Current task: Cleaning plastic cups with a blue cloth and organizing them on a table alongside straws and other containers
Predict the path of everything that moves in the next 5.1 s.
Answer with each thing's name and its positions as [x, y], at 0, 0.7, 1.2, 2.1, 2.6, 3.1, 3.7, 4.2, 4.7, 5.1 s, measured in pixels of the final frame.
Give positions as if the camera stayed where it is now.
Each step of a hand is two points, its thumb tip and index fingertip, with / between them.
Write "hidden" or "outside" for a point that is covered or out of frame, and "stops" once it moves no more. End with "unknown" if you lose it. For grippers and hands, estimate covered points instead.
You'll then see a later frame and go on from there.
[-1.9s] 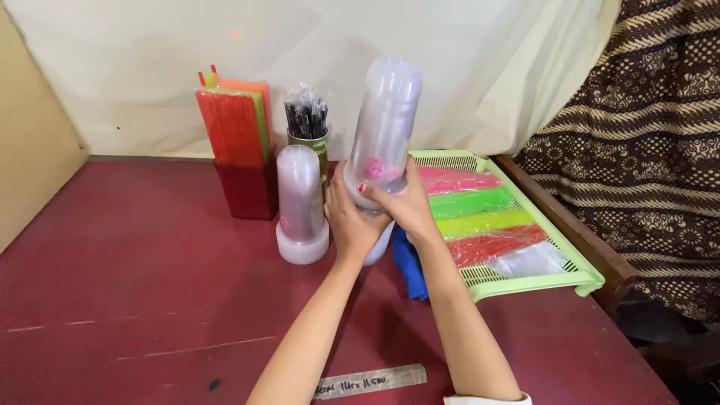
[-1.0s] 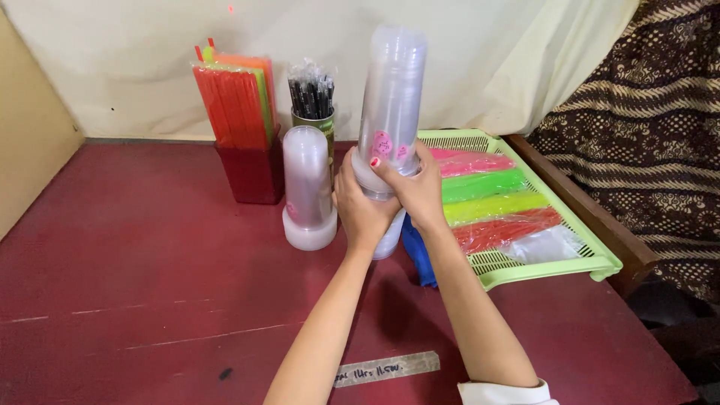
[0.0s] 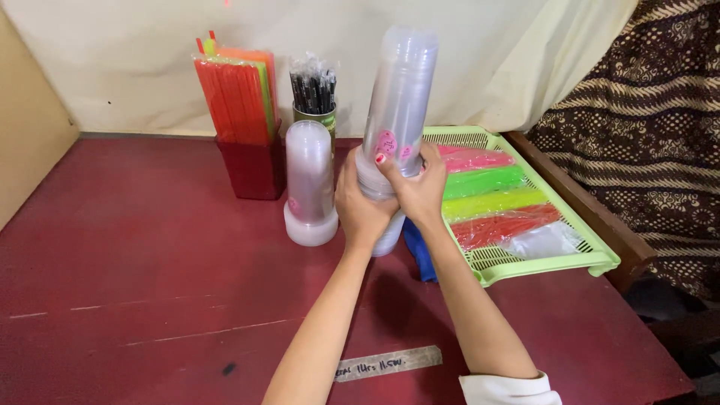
tall stack of clear plastic cups: [391, 144] [395, 147] [403, 149] [424, 167] [410, 168] [429, 175] [417, 166] [400, 164] [396, 153] [396, 153]
single clear plastic cup: [399, 106] [404, 112] [414, 111] [439, 125] [421, 117] [530, 59] [651, 123] [426, 257] [410, 256] [390, 263]
left hand: [405, 187]/[363, 148] [408, 185]/[350, 149] [422, 191]/[374, 147] [430, 214]/[403, 153] [423, 208]/[392, 155] [446, 212]/[403, 162] [435, 218]/[379, 163] [418, 243]/[359, 179] [320, 258]/[355, 235] [326, 259]/[374, 260]
right hand: [377, 161]/[401, 152] [363, 154]/[439, 95] [380, 159]/[425, 116] [414, 191]/[423, 140] [399, 178]/[416, 128] [433, 108]/[521, 73] [622, 106]/[686, 97] [397, 288]/[421, 237] [389, 304]/[415, 244] [374, 311]/[388, 247]

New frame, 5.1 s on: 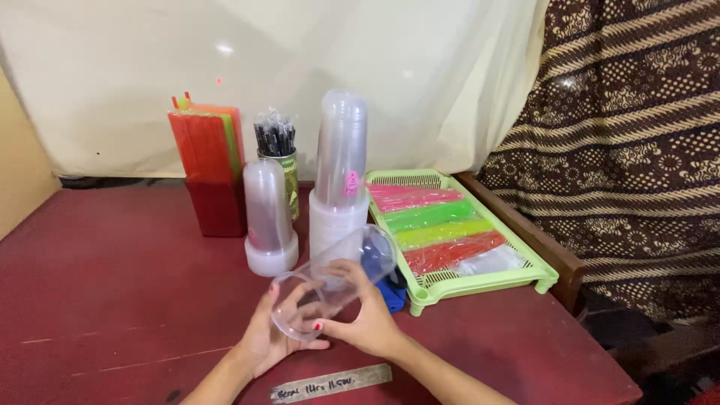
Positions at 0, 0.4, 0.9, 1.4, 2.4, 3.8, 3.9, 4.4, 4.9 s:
single clear plastic cup: [334, 282] [326, 275] [333, 280] [334, 286] [300, 297] [323, 306] [327, 309] [327, 314] [338, 293]
blue cloth with black trim: [386, 281] [381, 285] [371, 273] [380, 300] [295, 357] [348, 271] [371, 256] [364, 273] [311, 338]
left hand: [274, 282]/[324, 285] [272, 277]/[315, 286] [279, 277]/[313, 284] [273, 273]/[306, 275] [251, 329]/[257, 314] [293, 330]/[289, 316] [307, 338]/[292, 323] [314, 354]/[292, 324] [332, 374]/[285, 302]
right hand: [315, 325]/[329, 265] [371, 278]/[384, 263] [361, 287]/[373, 269] [374, 301]/[384, 295] [328, 369]/[302, 354] [347, 302]/[351, 287] [371, 271]/[378, 253] [369, 294]/[372, 280] [319, 372]/[324, 351]

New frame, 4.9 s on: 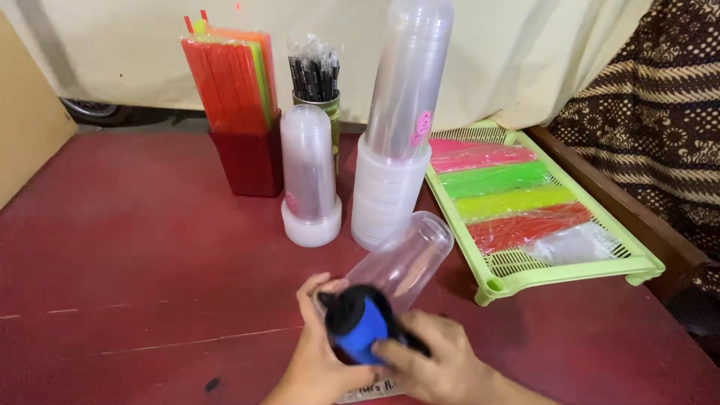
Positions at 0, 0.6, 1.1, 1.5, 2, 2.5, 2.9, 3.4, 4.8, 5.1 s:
single clear plastic cup: [394, 273] [391, 270] [391, 283] [376, 271] [375, 269] [353, 265] [379, 263] [380, 280] [382, 273] [371, 278]
blue cloth with black trim: [363, 326] [360, 325] [477, 248] [471, 249] [474, 247] [439, 251] [360, 317] [461, 235] [354, 342] [442, 241]
left hand: [388, 369]/[330, 279] [393, 371]/[333, 287] [383, 358]/[339, 292] [326, 325]/[315, 263] [368, 341]/[312, 245] [357, 325]/[313, 258] [379, 355]/[328, 275] [374, 349]/[336, 277] [315, 291]/[349, 277] [343, 313]/[323, 263]
right hand: [374, 367]/[380, 344] [376, 362]/[376, 343] [504, 236]/[493, 218] [497, 247]/[480, 244] [483, 261]/[509, 225] [450, 258]/[449, 229] [372, 354]/[360, 330] [462, 234]/[469, 206] [365, 365]/[348, 365] [446, 248]/[451, 221]

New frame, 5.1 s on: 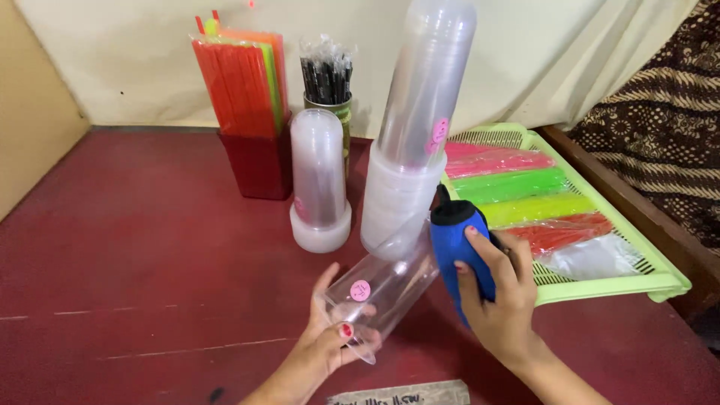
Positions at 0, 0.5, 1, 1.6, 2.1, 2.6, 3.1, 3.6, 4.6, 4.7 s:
single clear plastic cup: [385, 288] [395, 281] [380, 288] [381, 260] [382, 273] [380, 259] [395, 276] [391, 273] [373, 296] [368, 298]
blue cloth with black trim: [461, 253] [361, 349] [457, 259] [366, 330] [437, 265] [383, 312] [481, 247] [371, 330] [465, 290] [471, 295]
left hand: [355, 324]/[336, 270] [324, 301]/[330, 264] [363, 341]/[347, 273] [331, 299]/[339, 265] [374, 340]/[344, 280] [340, 306]/[352, 279] [381, 346]/[342, 269] [379, 350]/[334, 279] [329, 320]/[310, 252] [314, 304]/[315, 261]
right hand: [466, 260]/[472, 233] [381, 374]/[362, 366] [462, 270]/[469, 244] [389, 346]/[368, 343] [443, 280]/[442, 258] [413, 331]/[388, 322] [486, 250]/[497, 218] [396, 359]/[377, 339] [471, 262]/[436, 254] [480, 258]/[419, 266]

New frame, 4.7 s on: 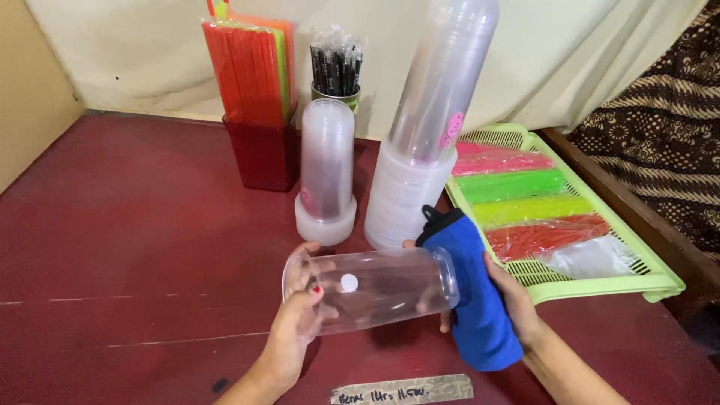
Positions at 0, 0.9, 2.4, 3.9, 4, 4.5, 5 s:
single clear plastic cup: [371, 289] [367, 286] [405, 304] [363, 291] [364, 288] [354, 289] [361, 313]
blue cloth with black trim: [472, 288] [479, 322] [504, 303] [358, 297] [359, 297] [352, 299] [354, 314]
left hand: [318, 294]/[318, 251] [298, 260]/[325, 234] [364, 350]/[350, 299] [363, 334]/[364, 294] [335, 302]/[368, 294] [298, 246]/[285, 207] [306, 251]/[318, 273]
right hand: [483, 252]/[422, 259] [476, 310]/[465, 225] [509, 236]/[478, 205] [390, 367]/[390, 342] [393, 351]/[391, 321] [401, 360]/[392, 316] [394, 353]/[383, 286]

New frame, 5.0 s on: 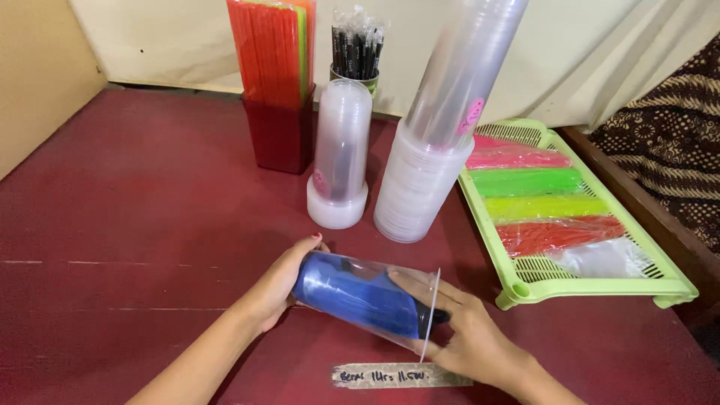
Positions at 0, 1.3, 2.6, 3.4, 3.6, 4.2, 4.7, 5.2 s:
single clear plastic cup: [369, 299] [370, 279] [394, 294] [411, 307] [402, 310] [400, 336] [390, 330] [363, 310]
blue cloth with black trim: [362, 299] [363, 280] [384, 296] [385, 293] [371, 290] [377, 329] [354, 310] [362, 322]
left hand: [317, 236]/[328, 257] [308, 239]/[308, 224] [332, 246]/[347, 252] [350, 281]/[358, 222] [336, 240]/[354, 232] [353, 303]/[367, 264] [358, 255]/[367, 267] [291, 244]/[318, 247]
right hand: [399, 339]/[393, 274] [418, 311]/[409, 283] [447, 342]/[431, 282] [424, 368]/[400, 295] [410, 343]/[374, 305] [410, 360]/[384, 293] [381, 359]/[359, 319] [457, 355]/[439, 358]

